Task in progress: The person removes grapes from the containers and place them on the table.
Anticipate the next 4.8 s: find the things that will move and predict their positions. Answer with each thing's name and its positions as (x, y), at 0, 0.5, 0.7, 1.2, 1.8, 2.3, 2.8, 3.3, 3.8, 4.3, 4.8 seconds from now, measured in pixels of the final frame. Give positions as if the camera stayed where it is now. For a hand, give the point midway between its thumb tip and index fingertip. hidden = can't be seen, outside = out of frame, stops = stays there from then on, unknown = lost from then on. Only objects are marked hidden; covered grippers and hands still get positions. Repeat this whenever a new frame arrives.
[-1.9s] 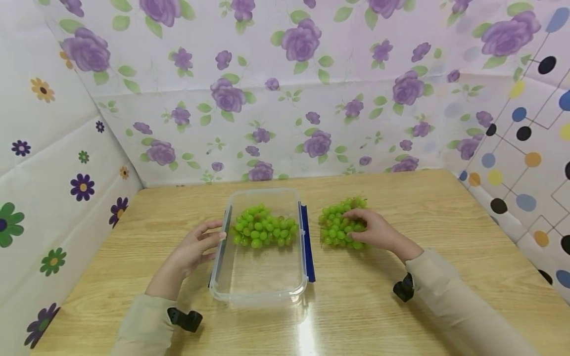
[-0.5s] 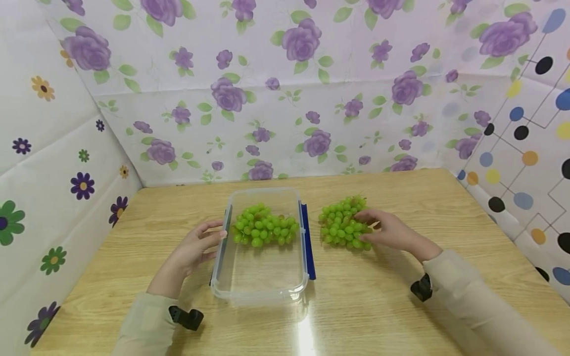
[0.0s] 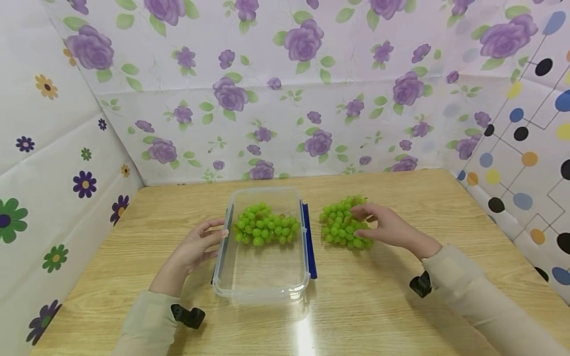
right hand: (347, 220) (341, 217) (337, 217) (326, 214) (311, 212) (297, 214) (284, 217) (273, 220) (268, 223) (264, 225) (263, 225)

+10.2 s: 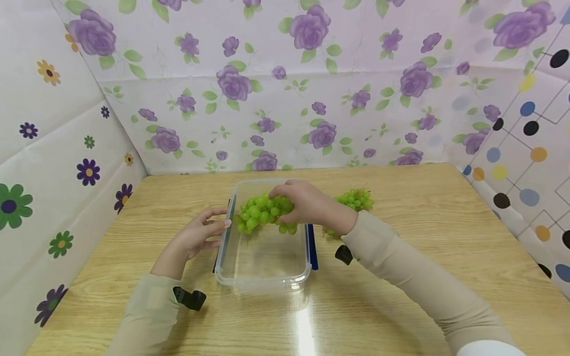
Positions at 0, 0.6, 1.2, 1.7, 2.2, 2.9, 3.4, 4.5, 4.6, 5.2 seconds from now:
large green grape bunch: (276, 212) (288, 209) (302, 211) (313, 213) (324, 217) (342, 230) (353, 239) (359, 252) stops
right hand: (271, 209) (283, 206) (297, 208) (309, 210) (320, 214) (335, 227) (345, 236) (352, 247) stops

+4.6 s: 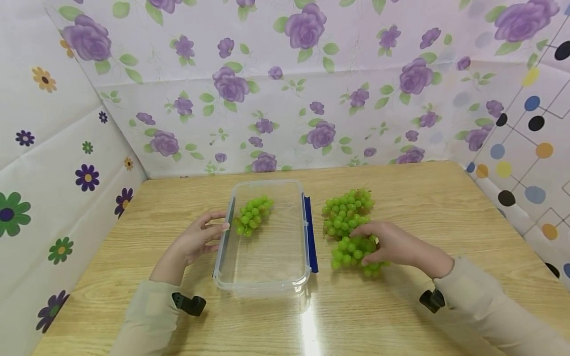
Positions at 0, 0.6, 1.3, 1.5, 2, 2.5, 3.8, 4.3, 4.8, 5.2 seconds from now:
right hand: (352, 249) (352, 248) (355, 250) (355, 250) (355, 248) (352, 247) (334, 228) (323, 217) (311, 211) (300, 212)

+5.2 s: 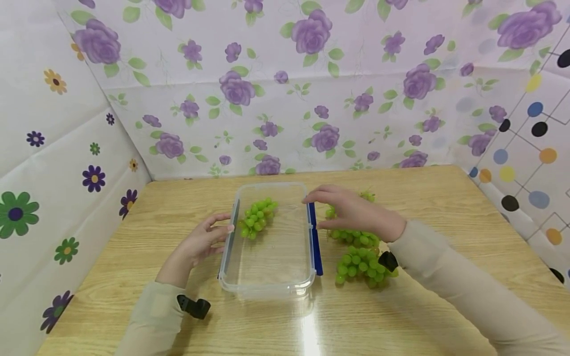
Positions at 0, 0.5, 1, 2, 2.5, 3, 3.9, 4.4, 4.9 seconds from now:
right hand: (305, 214) (292, 214) (282, 216) (271, 219) (266, 216) unknown

